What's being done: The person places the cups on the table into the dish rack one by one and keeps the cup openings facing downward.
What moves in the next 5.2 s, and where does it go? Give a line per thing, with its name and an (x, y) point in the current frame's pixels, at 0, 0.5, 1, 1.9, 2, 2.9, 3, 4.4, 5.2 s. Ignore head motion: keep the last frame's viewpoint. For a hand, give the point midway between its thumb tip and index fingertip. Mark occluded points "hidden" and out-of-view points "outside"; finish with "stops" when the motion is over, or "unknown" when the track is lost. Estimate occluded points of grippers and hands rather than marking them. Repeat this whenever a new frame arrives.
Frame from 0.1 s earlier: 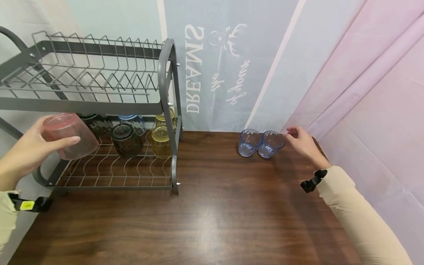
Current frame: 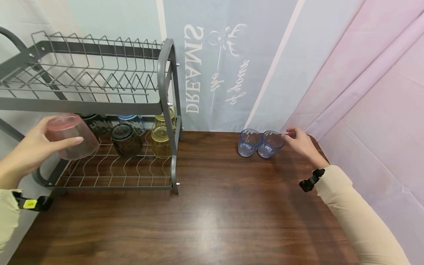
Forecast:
pink translucent cup: (73, 136) (78, 135) (82, 142) (87, 142) (87, 143) (84, 143) (85, 142) (82, 143) (82, 143)
blue translucent cup: (270, 144) (270, 144) (270, 144) (270, 144) (270, 144) (269, 144) (269, 145) (280, 135) (267, 137)
left hand: (74, 129) (85, 129) (79, 135) (82, 139) (81, 139) (79, 128) (82, 127) (162, 162) (212, 166)
right hand: (290, 132) (288, 138) (283, 142) (279, 144) (279, 144) (281, 143) (281, 143) (292, 129) (277, 125)

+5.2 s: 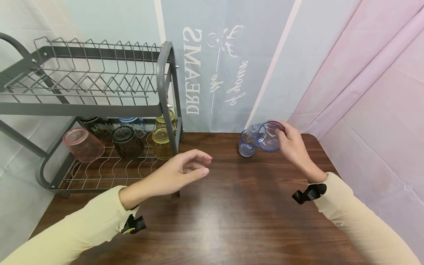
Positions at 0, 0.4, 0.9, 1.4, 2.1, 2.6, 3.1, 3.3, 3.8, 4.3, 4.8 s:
blue translucent cup: (267, 136) (257, 142) (244, 151) (235, 158) (230, 162) (228, 167) (226, 168) (223, 168) (217, 172) (204, 181) (189, 190)
left hand: (212, 166) (217, 159) (223, 150) (231, 145) (235, 151) (238, 158) (234, 159) (232, 161) (227, 167) (214, 179) (198, 187)
right hand: (277, 124) (271, 127) (258, 143) (248, 153) (248, 174) (251, 176) (258, 171) (262, 155) (270, 133) (275, 128) (271, 135)

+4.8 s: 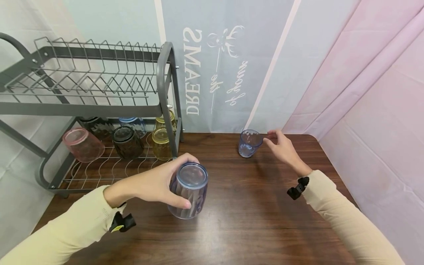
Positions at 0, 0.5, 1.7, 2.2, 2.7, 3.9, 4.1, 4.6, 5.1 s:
blue translucent cup: (189, 190) (164, 186) (149, 164) (153, 165) (157, 167) (158, 167) stops
left hand: (197, 188) (171, 183) (154, 160) (159, 162) (162, 165) (163, 163) (163, 163) (159, 158) (154, 151)
right hand: (270, 136) (268, 139) (265, 139) (264, 138) (260, 140) stops

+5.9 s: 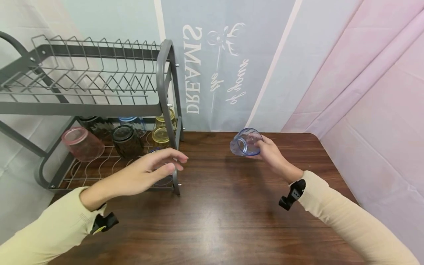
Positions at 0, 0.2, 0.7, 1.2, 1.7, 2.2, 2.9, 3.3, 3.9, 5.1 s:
blue translucent cup: (246, 143) (244, 144) (239, 147) (231, 155) (225, 157) (223, 157) (220, 160) (214, 162) (208, 161) (132, 164)
left hand: (184, 164) (196, 165) (212, 155) (220, 151) (224, 146) (224, 145) (225, 152) (220, 154) (215, 154) (134, 159)
right hand: (256, 140) (255, 140) (250, 141) (244, 144) (237, 152) (231, 162) (236, 163) (236, 162) (238, 156) (190, 171)

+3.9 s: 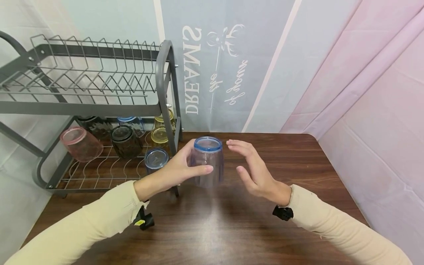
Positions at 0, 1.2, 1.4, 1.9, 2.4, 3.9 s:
blue translucent cup: (207, 161) (130, 164) (123, 164) (114, 162) (113, 165) (118, 169)
left hand: (214, 155) (133, 159) (124, 158) (114, 157) (111, 162) (107, 161)
right hand: (237, 156) (189, 172) (183, 173) (175, 176) stops

